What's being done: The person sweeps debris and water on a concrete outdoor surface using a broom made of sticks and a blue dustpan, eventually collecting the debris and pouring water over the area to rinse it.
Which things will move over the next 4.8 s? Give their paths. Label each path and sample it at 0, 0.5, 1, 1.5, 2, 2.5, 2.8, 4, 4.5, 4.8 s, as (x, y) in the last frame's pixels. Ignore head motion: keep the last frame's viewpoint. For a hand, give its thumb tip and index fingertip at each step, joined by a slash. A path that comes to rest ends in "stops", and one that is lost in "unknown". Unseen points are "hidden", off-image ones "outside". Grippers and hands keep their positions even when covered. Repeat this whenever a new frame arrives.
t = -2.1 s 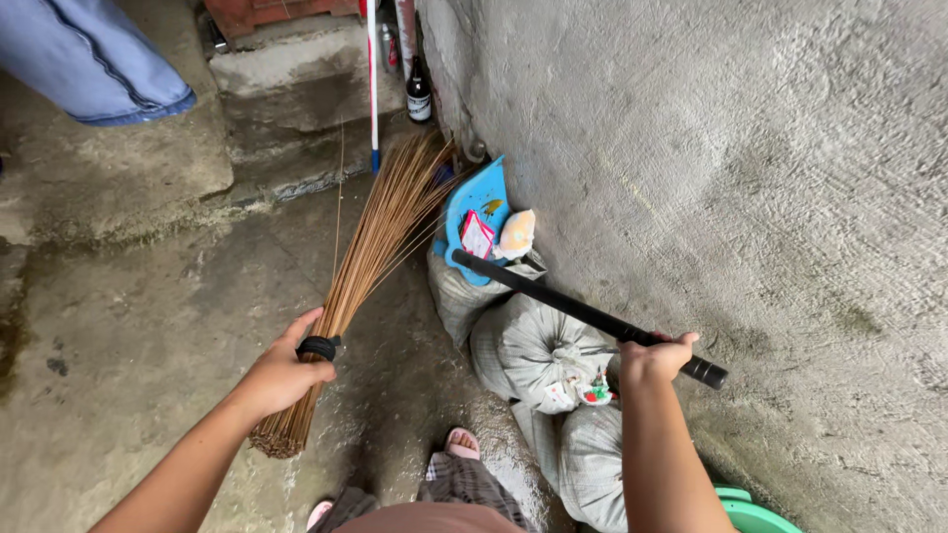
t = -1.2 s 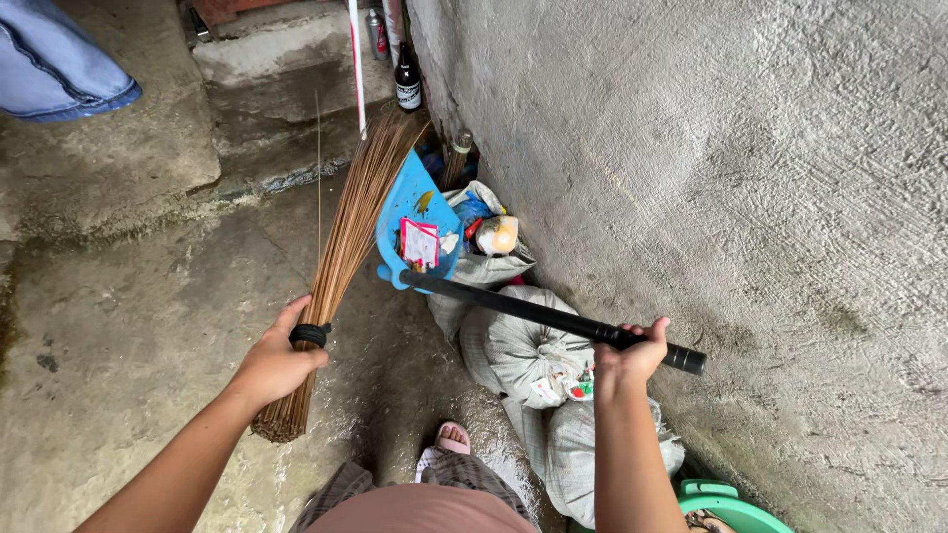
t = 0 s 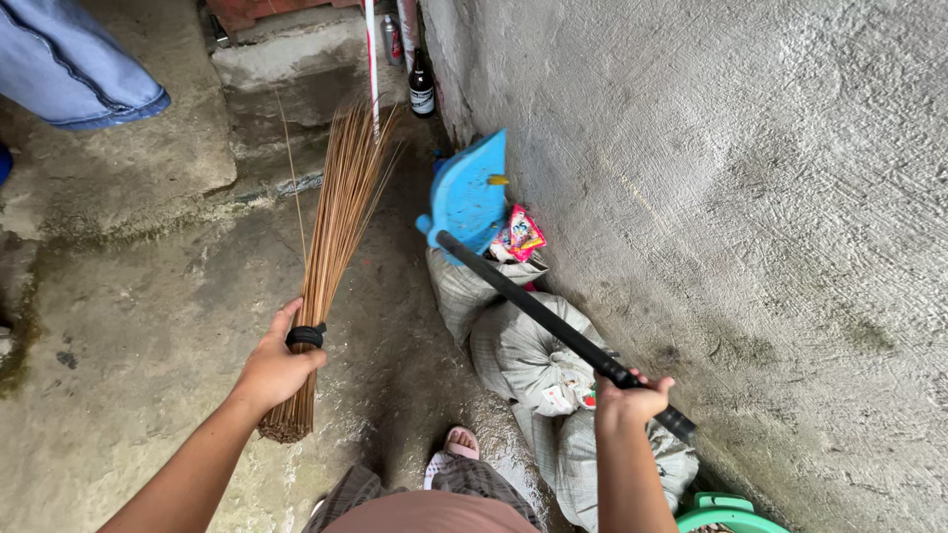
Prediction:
brown stick broom: (327, 259) (319, 266) (318, 262) (332, 268) (330, 270) (330, 271) (324, 293) outside outside outside
blue dustpan with long black handle: (464, 204) (476, 208) (459, 187) (428, 204) (464, 174) (424, 218) (467, 217) outside outside outside
left hand: (320, 357)/(295, 298) (315, 358)/(287, 300) (315, 352)/(287, 295) (329, 355)/(301, 295) (328, 362)/(300, 302) (328, 364)/(297, 305) (328, 384)/(296, 328) outside outside outside
right hand: (677, 384)/(650, 384) (673, 412)/(647, 409) (683, 419)/(656, 416) (663, 399)/(636, 401) (682, 385)/(653, 383) (677, 373)/(651, 378) (708, 353)/(681, 362) outside outside outside

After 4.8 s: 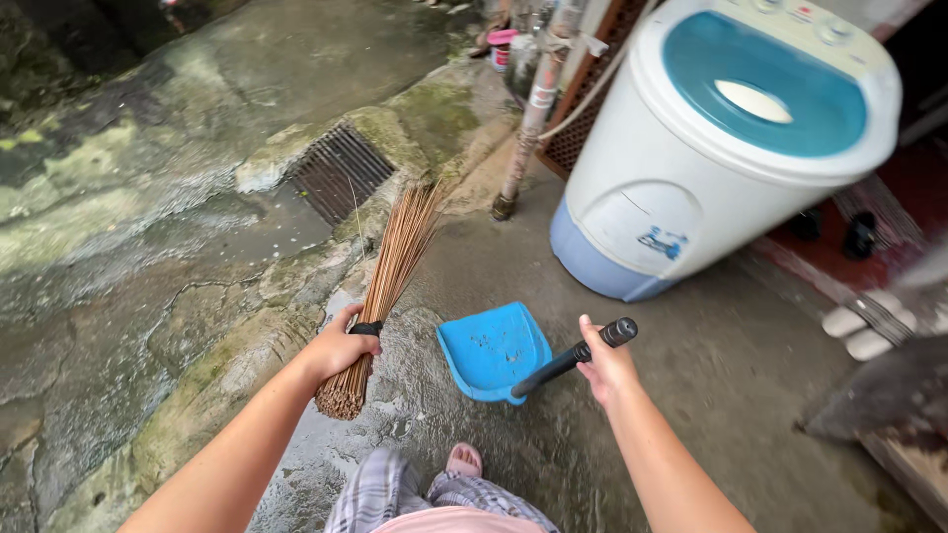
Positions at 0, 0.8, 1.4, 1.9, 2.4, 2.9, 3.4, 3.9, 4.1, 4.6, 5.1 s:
brown stick broom: (382, 293) (363, 115) (454, 56) (463, 66) (467, 64) (468, 60) (468, 60) (463, 62) (458, 66) (460, 55) (459, 45)
blue dustpan with long black handle: (496, 355) (436, 132) (510, 80) (514, 94) (514, 94) (514, 94) (514, 94) (514, 84) stops
left hand: (374, 349)/(361, 308) (340, 151)/(341, 129) (434, 76)/(443, 61) (426, 71)/(442, 74) (428, 66)/(445, 69) (433, 63)/(449, 65) (434, 65)/(451, 65) (419, 61)/(440, 65) (410, 67)/(430, 71) (420, 54)/(441, 61) (419, 41)/(445, 51)
right hand: (584, 320)/(585, 330) (480, 106)/(483, 118) (525, 44)/(531, 55) (592, 39)/(590, 46) (552, 11)/outside (565, 42)/(587, 36) (529, 99)/(533, 105) (533, 66)/(540, 67) (519, 71)/(526, 66) (523, 80)/(529, 72) (531, 83)/(539, 75)

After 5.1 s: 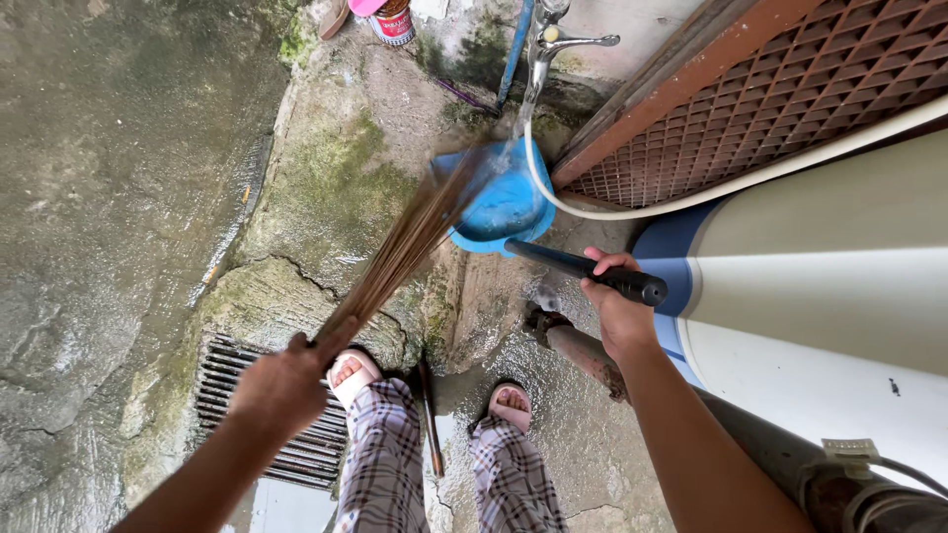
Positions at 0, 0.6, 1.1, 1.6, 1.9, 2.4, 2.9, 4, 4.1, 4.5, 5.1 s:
brown stick broom: (376, 283) (356, 296) (339, 336) (364, 288) (345, 302) (396, 346) (429, 308) (359, 312) (327, 257) (360, 242) (291, 253)
blue dustpan with long black handle: (499, 204) (477, 225) (497, 201) (474, 258) (452, 214) (502, 266) (498, 268) (488, 277) (477, 275) (490, 233) (490, 212)
left hand: (297, 388)/(359, 328) (263, 387)/(310, 333) (206, 406)/(293, 369) (267, 405)/(327, 332) (268, 414)/(299, 337) (340, 462)/(341, 396) (388, 420)/(386, 353) (286, 442)/(300, 360) (258, 400)/(265, 318) (257, 337)/(295, 259) (159, 329)/(221, 260)
right hand: (582, 283)/(599, 269) (594, 270)/(616, 254) (551, 301)/(561, 298) (601, 233)/(619, 237) (594, 240)/(617, 238) (547, 317)/(564, 305) (550, 342)/(565, 328) (545, 367)/(561, 355) (543, 365)/(560, 361) (528, 347)/(550, 343) (513, 312)/(534, 314)

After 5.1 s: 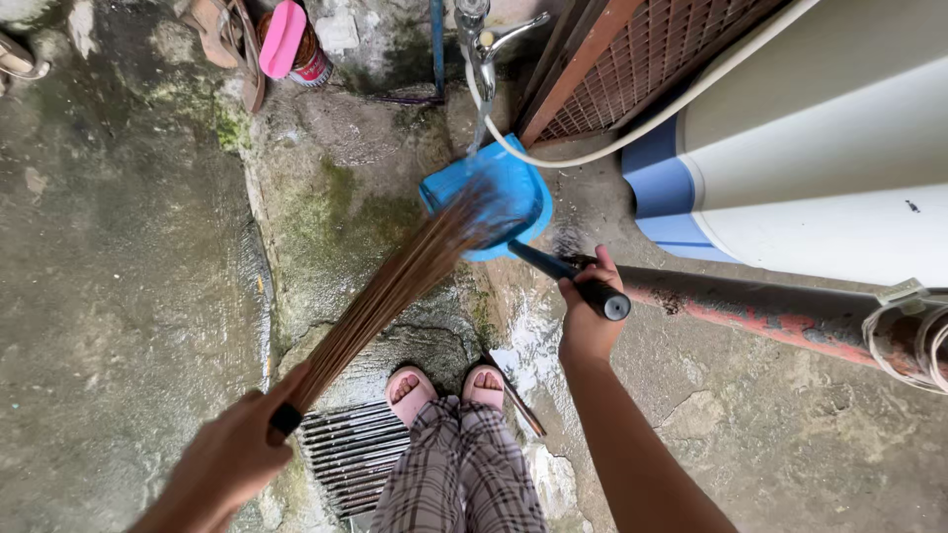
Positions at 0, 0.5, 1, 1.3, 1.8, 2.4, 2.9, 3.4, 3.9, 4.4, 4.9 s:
brown stick broom: (355, 329) (357, 330) (350, 319) (280, 309) (284, 273) (190, 260) (235, 318) (238, 315) (286, 294) (333, 280) (330, 245)
blue dustpan with long black handle: (493, 204) (478, 173) (457, 167) (439, 150) (453, 183) (454, 208) (481, 267) (490, 301) (471, 292) (455, 225) (438, 207)
left hand: (293, 444)/(305, 364) (318, 467)/(313, 379) (257, 430)/(281, 356) (173, 415)/(210, 333) (170, 354)/(215, 283) (109, 438)/(102, 344) (196, 478)/(181, 397) (195, 477)/(175, 394) (270, 443)/(255, 354) (270, 417)/(276, 321) (271, 348)/(293, 264)
right hand: (561, 286)/(581, 281) (529, 276)/(546, 275) (463, 284)/(475, 280) (434, 275)/(445, 269) (437, 289)/(444, 282) (479, 324)/(490, 321) (510, 380)/(526, 380) (525, 419)/(544, 419) (516, 403)/(533, 403) (507, 327)/(528, 324) (483, 280)/(506, 281)

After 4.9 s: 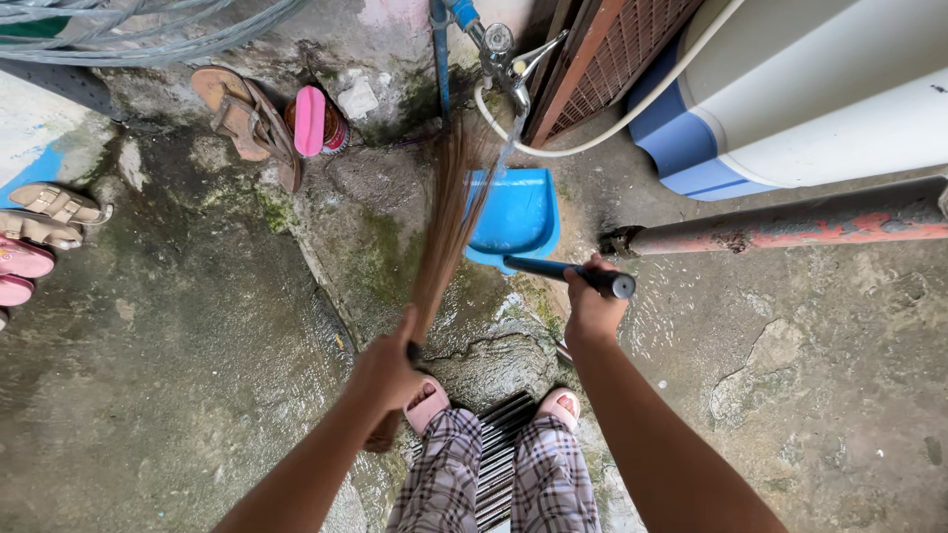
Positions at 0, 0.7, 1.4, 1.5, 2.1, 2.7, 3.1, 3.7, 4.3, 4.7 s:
brown stick broom: (432, 281) (429, 296) (458, 307) (462, 279) (453, 298) (464, 294) (465, 292) (550, 258) (536, 260) (546, 286)
blue dustpan with long black handle: (511, 222) (513, 224) (509, 223) (510, 220) (513, 225) (513, 229) (513, 229) (515, 218) (528, 212) (545, 221)
chrome faucet lever: (542, 50) (542, 50) (542, 50) (542, 50) (542, 50) (542, 50) (542, 50) (542, 50) (544, 47) (523, 92)
left hand: (413, 383)/(406, 307) (378, 382)/(399, 319) (415, 378)/(433, 324) (412, 373)/(428, 317) (411, 383)/(418, 323) (428, 380)/(432, 317) (459, 381)/(432, 314) (570, 270)/(544, 258) (551, 115)/(539, 25) (518, 218)/(511, 167)
right hand: (569, 273)/(591, 268) (570, 237)/(592, 232) (579, 226)/(598, 217) (580, 227)/(600, 218) (567, 237)/(585, 229) (565, 245)/(581, 235) (565, 253)/(581, 242) (546, 252)/(562, 236) (537, 260)/(558, 242) (542, 291)/(567, 275)

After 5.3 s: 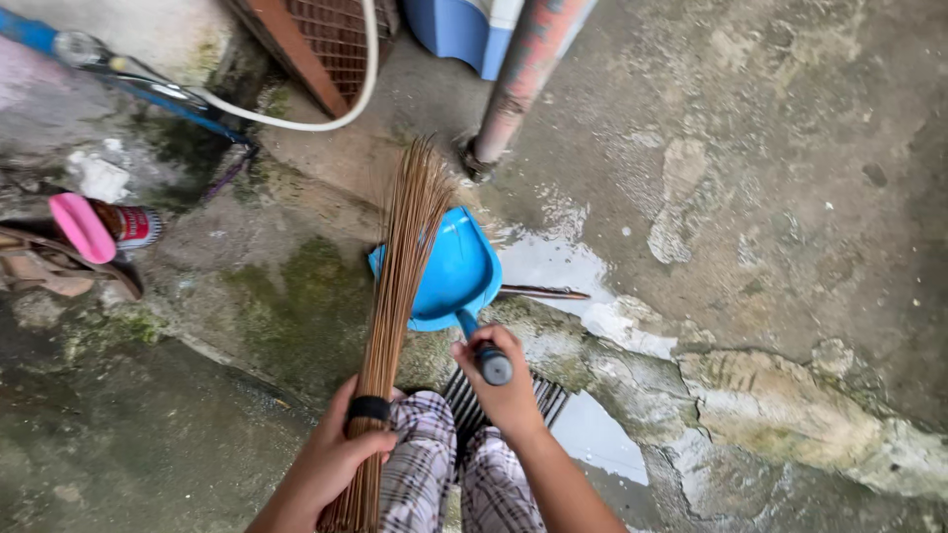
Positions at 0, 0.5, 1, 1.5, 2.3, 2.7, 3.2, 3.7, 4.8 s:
brown stick broom: (387, 333) (488, 370) (509, 373) (541, 399) (524, 282) (542, 347) (565, 290) (608, 216) (625, 282)
blue dustpan with long black handle: (443, 275) (622, 347) (671, 409) (678, 439) (659, 444) (672, 427) (646, 435) (626, 461) (622, 420)
short brown rod: (541, 292) (545, 296) (550, 301) (556, 307) (644, 328) stops
left hand: (396, 433)/(372, 375) (439, 480)/(432, 396) (451, 468)/(461, 388) (478, 469)/(495, 404) (451, 348)/(471, 281) (466, 360)/(504, 330) (500, 293)/(532, 271) (551, 250)/(574, 200) (568, 228)/(604, 237)
right hand: (454, 351)/(474, 349) (680, 454)/(687, 458) outside outside outside outside outside outside outside

